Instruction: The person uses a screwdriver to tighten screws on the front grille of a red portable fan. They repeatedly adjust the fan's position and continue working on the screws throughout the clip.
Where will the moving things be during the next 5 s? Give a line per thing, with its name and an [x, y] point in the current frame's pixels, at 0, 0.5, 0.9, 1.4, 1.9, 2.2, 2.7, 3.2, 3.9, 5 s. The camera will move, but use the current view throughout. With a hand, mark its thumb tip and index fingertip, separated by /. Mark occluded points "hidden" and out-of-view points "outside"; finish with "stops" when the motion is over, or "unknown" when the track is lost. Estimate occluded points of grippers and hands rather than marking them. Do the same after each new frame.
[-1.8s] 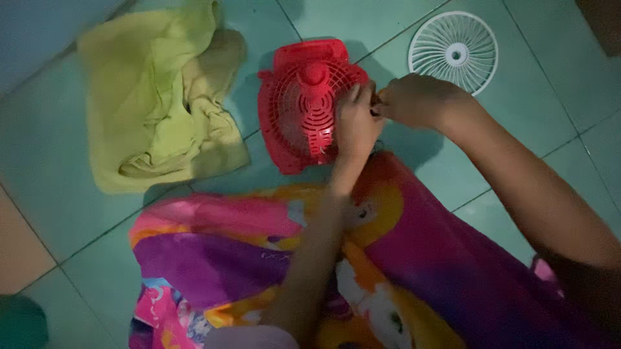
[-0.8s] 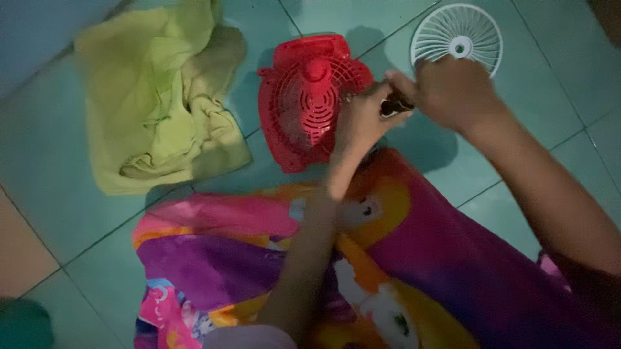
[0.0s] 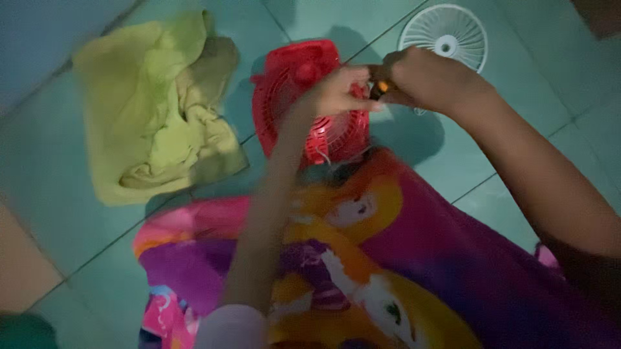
black and orange screwdriver: [377, 91] [378, 94] [376, 107] [372, 100] [378, 103] [371, 94] [375, 100] [361, 100] [373, 94] [369, 93]
left hand: [378, 111]/[369, 93] [385, 108]/[372, 78] [389, 109]/[369, 94] [374, 118]/[367, 104] [389, 106]/[369, 76] [381, 112]/[374, 86] [383, 113]/[374, 87] [367, 126]/[362, 116] [384, 111]/[373, 71] [373, 114]/[371, 89]
right hand: [383, 100]/[379, 81] [377, 112]/[366, 83] [368, 101]/[393, 99] [382, 111]/[365, 95] [382, 98]/[417, 100] [375, 105]/[374, 88] [363, 120]/[369, 77] [383, 118]/[357, 110] [377, 99]/[382, 82] [375, 106]/[363, 81]

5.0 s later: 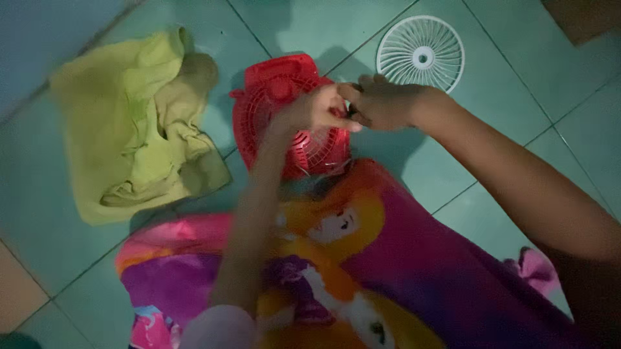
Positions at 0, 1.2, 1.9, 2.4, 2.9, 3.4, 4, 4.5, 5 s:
black and orange screwdriver: [349, 108] [359, 118] [355, 103] [352, 112] [350, 121] [353, 111] [355, 122] [356, 116] [399, 106]
left hand: [355, 128]/[353, 102] [363, 130]/[345, 120] [354, 121]/[343, 108] [365, 112]/[340, 107] [355, 137]/[342, 121] [348, 111]/[341, 109] [304, 90]/[277, 72] [292, 88]/[275, 83] [293, 95]/[274, 87]
right hand: [356, 120]/[343, 96] [365, 132]/[345, 113] [352, 112]/[356, 98] [352, 99]/[389, 94] [360, 128]/[342, 118] [346, 112]/[381, 109] [368, 132]/[350, 120] [346, 121]/[353, 97] [395, 110]/[409, 98]

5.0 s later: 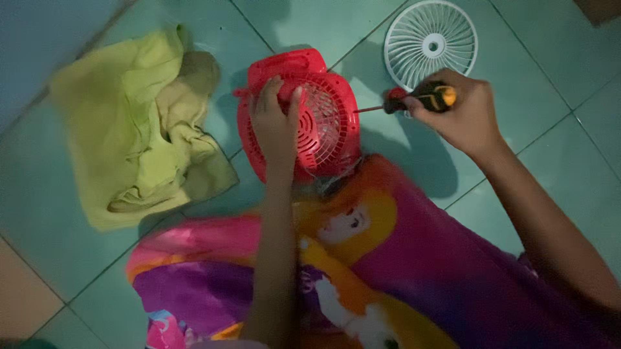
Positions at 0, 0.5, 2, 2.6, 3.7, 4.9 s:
black and orange screwdriver: [412, 101] [420, 134] [383, 123] [367, 113] [357, 113] [359, 110]
left hand: [299, 91]/[278, 81] [302, 103]/[279, 89] [302, 96]/[282, 83] [299, 84]/[280, 75] [368, 118]/[351, 109] [372, 110]/[349, 99]
right hand: [408, 106]/[423, 93] [424, 129]/[429, 129] [372, 135]/[383, 116] [354, 114]/[377, 108] [358, 105]/[371, 110] [352, 80]/[381, 93]

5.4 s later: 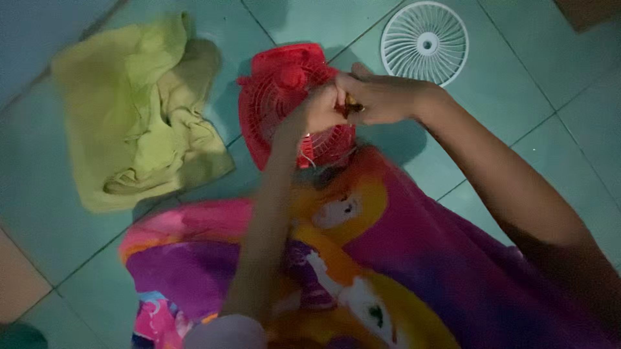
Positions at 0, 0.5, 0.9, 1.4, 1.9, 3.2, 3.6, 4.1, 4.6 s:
black and orange screwdriver: [349, 105] [366, 106] [367, 102] [368, 95] [363, 106] [360, 104] [358, 103] [364, 97] [359, 113]
left hand: [352, 122]/[340, 108] [378, 113]/[370, 91] [382, 110]/[362, 93] [375, 107]/[377, 87] [375, 118]/[362, 96] [377, 117]/[374, 88] [369, 114]/[354, 95] [370, 120]/[371, 109] [372, 115]/[352, 101]
right hand: [354, 121]/[352, 100] [360, 83]/[384, 81] [367, 78]/[400, 108] [369, 96]/[376, 85] [361, 94]/[381, 84] [367, 102]/[381, 88] [367, 97]/[395, 87] [368, 106]/[380, 99] [360, 102]/[388, 100]

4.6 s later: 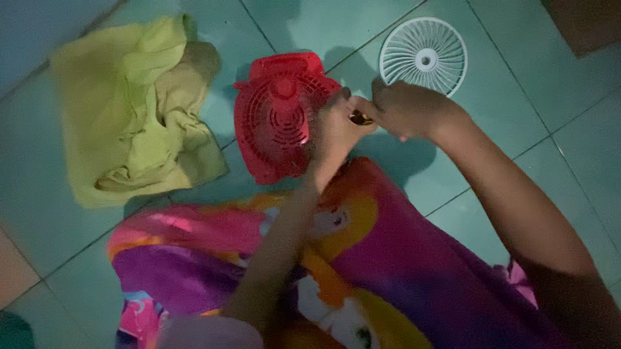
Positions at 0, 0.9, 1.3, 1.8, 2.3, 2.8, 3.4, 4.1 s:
red portable fan: [289, 117] [300, 113] [310, 110] stops
black and orange screwdriver: [360, 117] [374, 104] [380, 110] [385, 108] [377, 98] [382, 108] [395, 112] [433, 139]
left hand: [373, 120]/[354, 105] [388, 103]/[365, 93] [374, 126]/[369, 108] [389, 115]/[388, 96] [378, 121]/[377, 102] [394, 124]/[380, 92] [320, 86]/[302, 71] [316, 99]/[302, 83]
right hand: [362, 106]/[390, 106] [381, 103]/[378, 95] [376, 126]/[366, 97] [382, 81]/[406, 104] [379, 113]/[384, 92] [385, 107]/[407, 102] [389, 111]/[408, 97] [466, 128]/[449, 140]

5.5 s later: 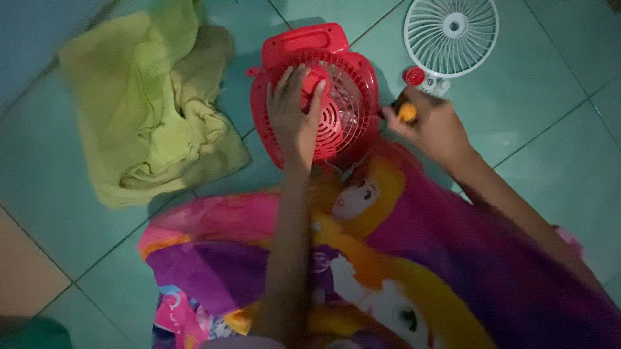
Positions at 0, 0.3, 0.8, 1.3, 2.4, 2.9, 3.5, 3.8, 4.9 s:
red portable fan: [314, 98] [313, 102] [313, 99] [315, 100] [317, 103] [315, 102] [303, 106] [307, 104] [303, 107]
black and orange screwdriver: [399, 112] [415, 114] [411, 117] [405, 114] [385, 100] [390, 93] [373, 97] [370, 93] [379, 99]
left hand: [322, 85]/[305, 69] [320, 83]/[305, 69] [319, 84]/[303, 69] [321, 83]/[304, 67] [317, 74]/[301, 61] [385, 107]/[379, 95] [385, 104]/[369, 90] [388, 108]/[377, 77] [390, 101]/[376, 81]
right hand: [387, 113]/[406, 100] [413, 106]/[420, 108] [405, 116]/[421, 111] [398, 113]/[414, 108] [375, 94]/[395, 81] [403, 103]/[373, 88] [380, 92]/[383, 81] [381, 98]/[392, 88] [381, 103]/[376, 93]

